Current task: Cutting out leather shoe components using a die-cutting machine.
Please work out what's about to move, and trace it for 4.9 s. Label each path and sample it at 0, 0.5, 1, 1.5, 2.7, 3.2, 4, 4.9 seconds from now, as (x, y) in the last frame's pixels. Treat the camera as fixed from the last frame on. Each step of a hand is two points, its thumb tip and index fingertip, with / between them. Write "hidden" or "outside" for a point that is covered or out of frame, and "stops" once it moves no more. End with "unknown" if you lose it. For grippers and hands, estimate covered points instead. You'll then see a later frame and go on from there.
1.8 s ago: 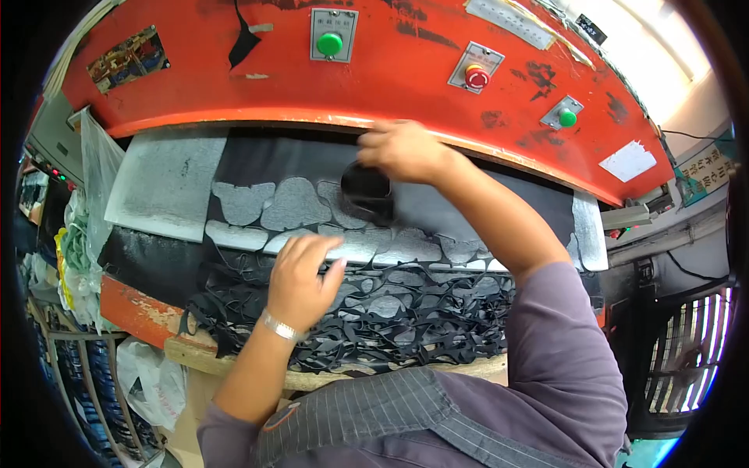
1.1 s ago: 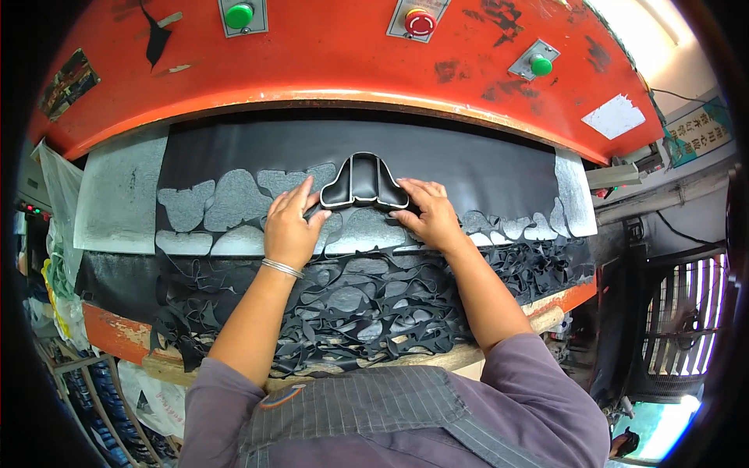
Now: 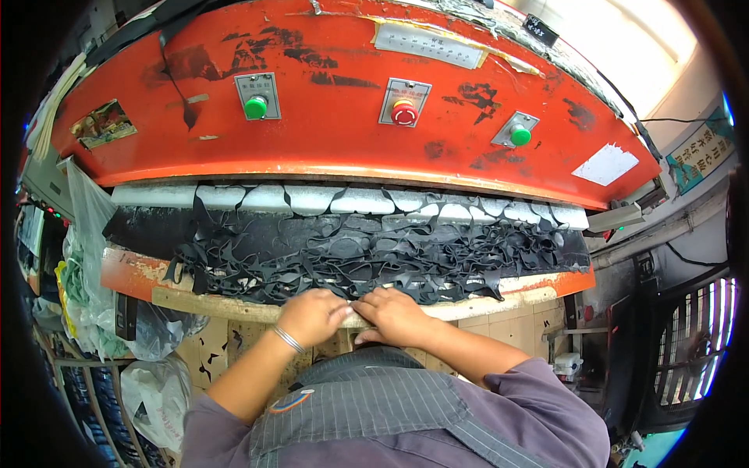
metal cutting die: (360, 167) (360, 167) (381, 146) (409, 167) hidden hidden (441, 160) (454, 165)
sliding press table with white cutting board and handle bar: (349, 246) (343, 243) (355, 256) (355, 256) (355, 256) (356, 245) (381, 251) (381, 251)
left hand: (348, 311)/(342, 308) (351, 325)/(338, 321) (353, 259)/(358, 246) (376, 187)/(367, 152) (339, 224)/(325, 237) (377, 308)/(367, 309) (417, 192)/(407, 157) (414, 189)/(405, 164)
right hand: (364, 336)/(357, 305) (365, 291)/(373, 287) (383, 133)/(380, 129) (420, 197)/(433, 160) (428, 257)/(435, 241) (403, 326)/(405, 304) (449, 155)/(453, 155) (468, 199)/(469, 171)

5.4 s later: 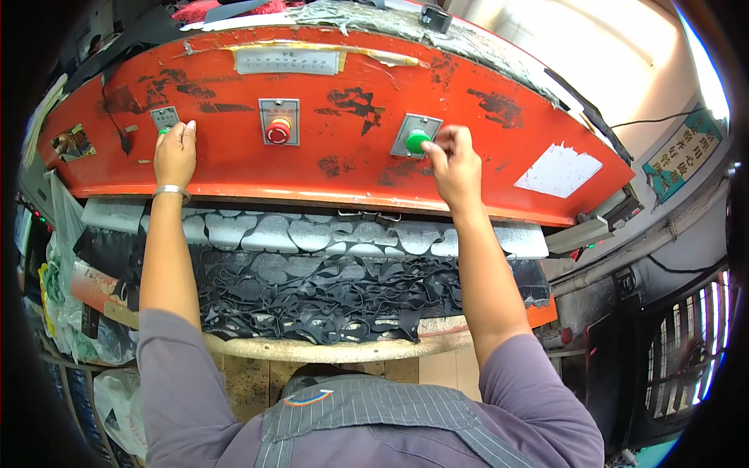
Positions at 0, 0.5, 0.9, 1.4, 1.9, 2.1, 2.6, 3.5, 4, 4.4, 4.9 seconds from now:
metal cutting die: (369, 215) (369, 215) (369, 215) (400, 251) (376, 359) (381, 354) (394, 384) (370, 344) (356, 322) (435, 214) (415, 212)
stack of cut black leather pieces: hidden hidden hidden hidden (369, 318) (377, 309) (347, 355) outside hidden hidden hidden
sliding press table with white cutting board and handle bar: (307, 281) (312, 277) (311, 271) (248, 347) stops
left hand: (190, 121)/(186, 139) (341, 347)/(337, 345) (342, 346)/(334, 344) (386, 284)/(373, 276) (346, 331)/(366, 298) (375, 351)/(359, 303) (372, 365)/(336, 336) outside outside (369, 257)/(361, 230) (379, 233)/(366, 201)
right hand: (423, 146)/(440, 138) (360, 360)/(359, 342) (358, 283)/(357, 260) (413, 241)/(401, 203) (390, 314)/(375, 257) (381, 307)/(371, 276) (361, 342)/(342, 301) (400, 306)/(378, 278) (380, 291)/(378, 294) (446, 214)/(444, 219) (406, 244)/(428, 216)

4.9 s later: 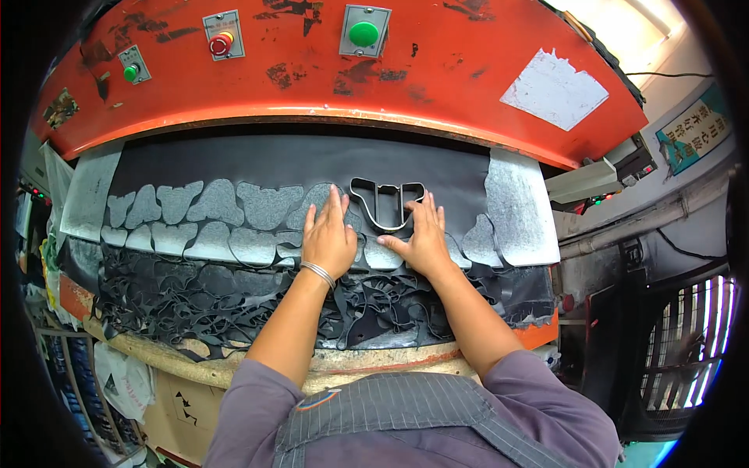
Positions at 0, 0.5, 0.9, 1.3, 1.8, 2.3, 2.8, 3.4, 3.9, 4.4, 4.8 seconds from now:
metal cutting die: (387, 202) (385, 203) (376, 217) (374, 214) (372, 211) (371, 209) (429, 202) (442, 212) (435, 201) stops
left hand: (346, 227)/(328, 186) (348, 230)/(331, 189) (130, 145)/(136, 138) (156, 241)/(161, 248) (327, 366)/(320, 359) (340, 286)/(336, 278) (399, 236)/(393, 193) (412, 242)/(407, 218) (394, 232)/(386, 202) (97, 148)/(79, 149) (211, 274)/(212, 279)
right hand: (382, 239)/(410, 204) (380, 242)/(407, 217) (371, 183)/(417, 137) (355, 290)/(386, 266) (375, 373)/(376, 352) (342, 197)/(338, 195) (447, 206)/(451, 199) (466, 247)/(471, 218) (458, 232)/(470, 197) (338, 141)/(376, 106) (338, 339)/(346, 312)

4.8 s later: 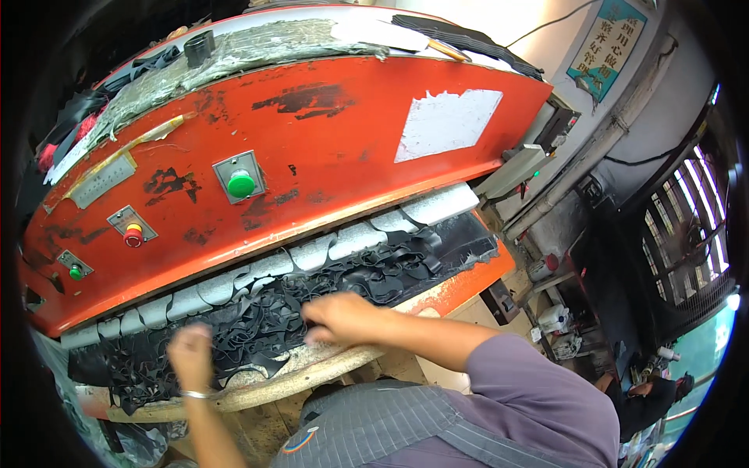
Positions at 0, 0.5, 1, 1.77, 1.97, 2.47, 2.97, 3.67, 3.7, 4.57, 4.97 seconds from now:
metal cutting die: (341, 208) (341, 208) (324, 214) (402, 299) (402, 299) (402, 299) (402, 299) (423, 295) (422, 293) (111, 293) (122, 302)
black leather sheet: (263, 307) (263, 307) (263, 307) (252, 279) (255, 280) (254, 278) (245, 283) (243, 302) stops
sliding press table with white cutting board and handle bar: (281, 316) (274, 309) (273, 329) stops
left hand: (202, 330)/(204, 336) (313, 359)/(308, 362) (317, 312)/(306, 281) (158, 307)/(162, 310) (128, 303)/(124, 303) (103, 290)/(98, 302) (101, 311)/(95, 316) (168, 376)/(150, 356) (168, 384)/(151, 364) (120, 313)/(106, 294) (122, 313)/(107, 295)
right hand: (312, 344)/(311, 321) (351, 362)/(343, 346) (334, 227)/(327, 199) (408, 221)/(412, 201) (417, 203)/(431, 187) (404, 199)/(407, 198) (420, 219)/(412, 208) (416, 289)/(411, 271) (419, 289)/(414, 270) (115, 301)/(111, 301) (125, 302)/(113, 294)

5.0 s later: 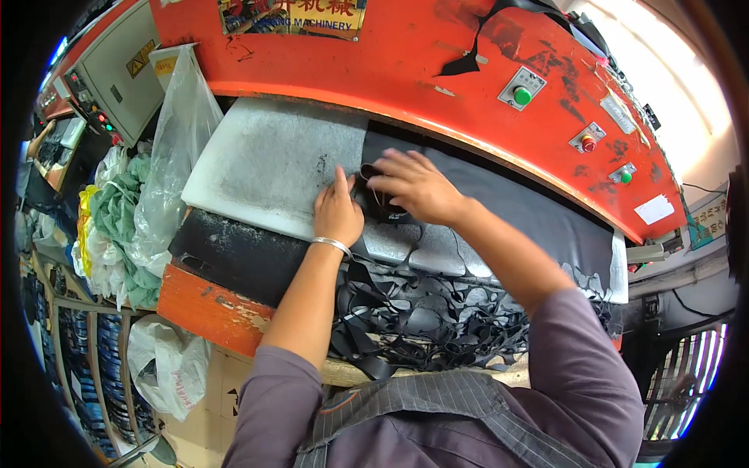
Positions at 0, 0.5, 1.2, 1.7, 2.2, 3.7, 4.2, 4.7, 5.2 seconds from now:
metal cutting die: (382, 194) (395, 191) (388, 198) hidden hidden (441, 205) (440, 208) hidden hidden
sliding press table with white cutting board and handle bar: (415, 281) (415, 281) (415, 281) (415, 281) (409, 252) (429, 287) (429, 287) (429, 287) (426, 281)
left hand: (351, 200)/(337, 163) (349, 195)/(345, 157) (366, 191)/(358, 165) (538, 229)/(515, 233) (413, 356)/(398, 353) (407, 224)/(404, 195) (413, 215)/(404, 184) (527, 221)/(509, 223) (416, 362)/(406, 362)
right hand: (400, 202)/(384, 181) (396, 224)/(416, 196) (512, 229)/(543, 201) (648, 248)/(647, 243) (541, 272)/(561, 255) (459, 235)/(466, 208) (507, 218)/(520, 196) (618, 233)/(627, 231) (441, 379)/(448, 363)

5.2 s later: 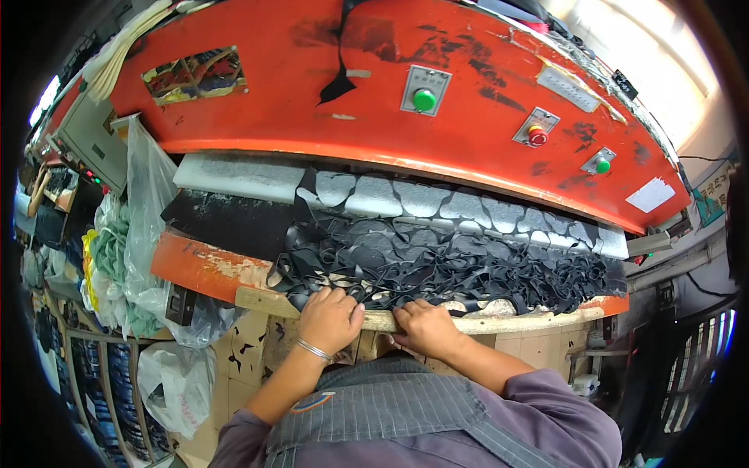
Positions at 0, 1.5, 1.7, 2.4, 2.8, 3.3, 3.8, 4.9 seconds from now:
metal cutting die: hidden (426, 164) (427, 164) hidden hidden (421, 161) (454, 157) (480, 176)
sliding press table with white cutting board and handle bar: (392, 248) (401, 257) (401, 257) (401, 257) (415, 253) (407, 250) (415, 264) (415, 264)
left hand: (361, 308)/(353, 309) (393, 178)/(385, 150) (391, 178)/(384, 150) (428, 133)/(413, 144) (430, 321)/(420, 323) (426, 324)/(417, 325) (424, 200)/(424, 177) (427, 110)/(420, 112)
right hand: (396, 334)/(401, 316) (430, 197)/(444, 170) (429, 197)/(444, 169) (579, 156)/(609, 150) (440, 345)/(439, 320) (423, 183)/(416, 177) (466, 158)/(470, 158) (585, 144)/(605, 141)

